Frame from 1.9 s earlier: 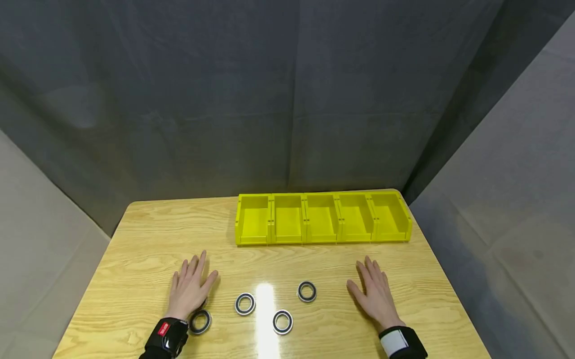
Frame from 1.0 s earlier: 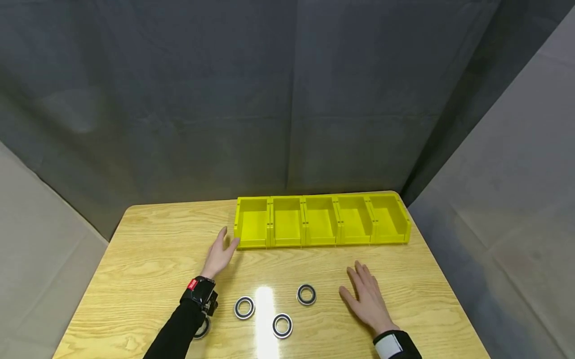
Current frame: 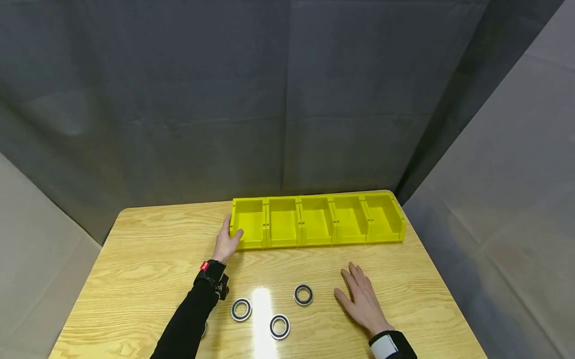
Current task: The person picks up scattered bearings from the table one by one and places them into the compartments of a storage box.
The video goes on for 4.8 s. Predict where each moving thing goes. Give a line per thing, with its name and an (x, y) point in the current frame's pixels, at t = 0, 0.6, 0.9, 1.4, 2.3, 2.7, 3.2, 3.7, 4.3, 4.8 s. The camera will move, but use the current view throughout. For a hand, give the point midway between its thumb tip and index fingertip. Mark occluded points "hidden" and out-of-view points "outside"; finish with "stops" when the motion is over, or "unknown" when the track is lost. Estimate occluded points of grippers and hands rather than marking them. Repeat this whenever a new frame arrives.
yellow five-compartment storage box: (317, 220) (317, 221) (315, 223) (306, 230) (286, 244) stops
left hand: (238, 221) (235, 223) (232, 226) (220, 234) (195, 249) (212, 239) (216, 238) stops

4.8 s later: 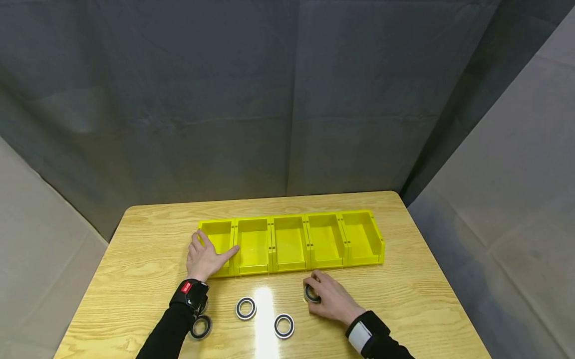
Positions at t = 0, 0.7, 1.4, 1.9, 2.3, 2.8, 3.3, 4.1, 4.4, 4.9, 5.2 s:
black and silver ring bearing: (312, 293) (336, 271) (358, 248) (364, 236) (362, 234) (357, 237) (356, 241) hidden hidden (356, 243) (356, 243)
right hand: (309, 293) (330, 270) (350, 248) (358, 235) (357, 232) (352, 236) (349, 239) (350, 241) (350, 241) (352, 240) (354, 238)

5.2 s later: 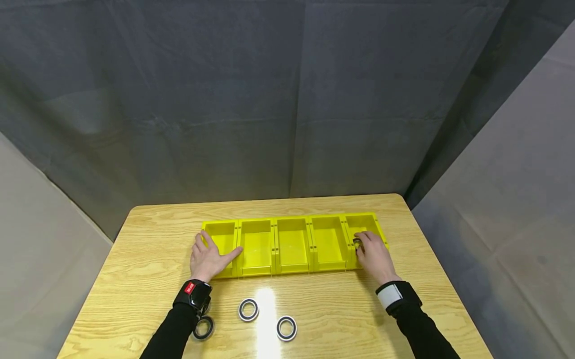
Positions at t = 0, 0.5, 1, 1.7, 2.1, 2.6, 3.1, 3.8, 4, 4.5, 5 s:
black and silver ring bearing: (287, 328) (287, 328) (287, 328) (287, 328) (287, 328) (286, 330) (286, 329) (286, 329) (287, 326) (294, 314) (308, 296)
right hand: (357, 240) (339, 260) (310, 292) (291, 323) (287, 328) (283, 331) (280, 332) (281, 334) (282, 331) (292, 315) (303, 297)

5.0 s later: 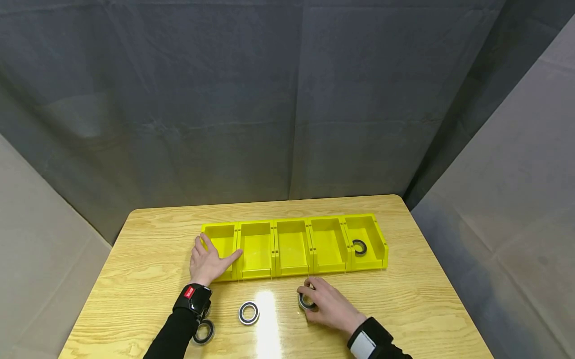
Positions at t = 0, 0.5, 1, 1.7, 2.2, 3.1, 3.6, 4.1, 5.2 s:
black and silver ring bearing: (308, 298) (320, 279) (328, 262) (329, 249) stops
right hand: (304, 299) (314, 281) (322, 263) (324, 249) (323, 243) (320, 245) (321, 248) (321, 249) (345, 228)

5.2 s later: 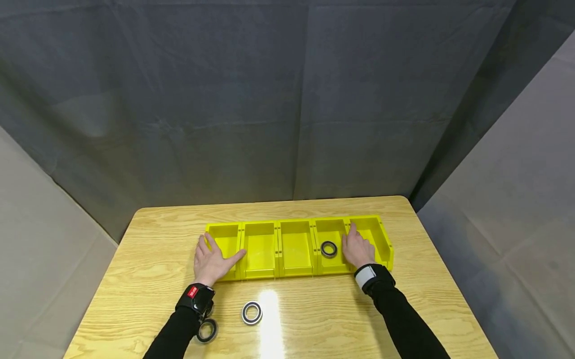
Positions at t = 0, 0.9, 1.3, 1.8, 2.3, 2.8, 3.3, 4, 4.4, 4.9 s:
black and silver ring bearing: (252, 313) (252, 313) (252, 313) (253, 313) (253, 314) (262, 307) (277, 292) (289, 268) (296, 255) (298, 246)
left hand: (229, 241) (265, 296) (263, 313) (261, 318) (260, 318) (270, 311) (285, 296) (297, 271) (302, 257) (303, 249)

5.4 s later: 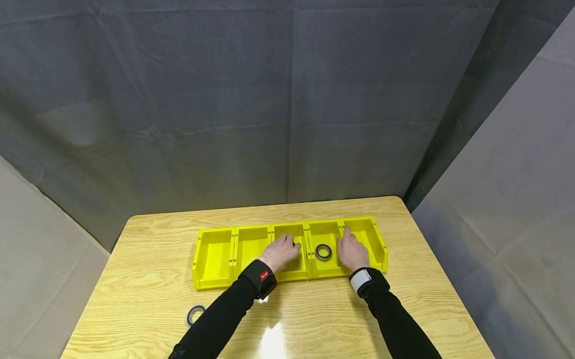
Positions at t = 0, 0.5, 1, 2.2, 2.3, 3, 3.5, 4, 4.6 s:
left hand: (294, 250) (292, 252) (290, 253) (291, 254) (291, 254) (296, 251) (291, 250) (267, 256) (231, 272)

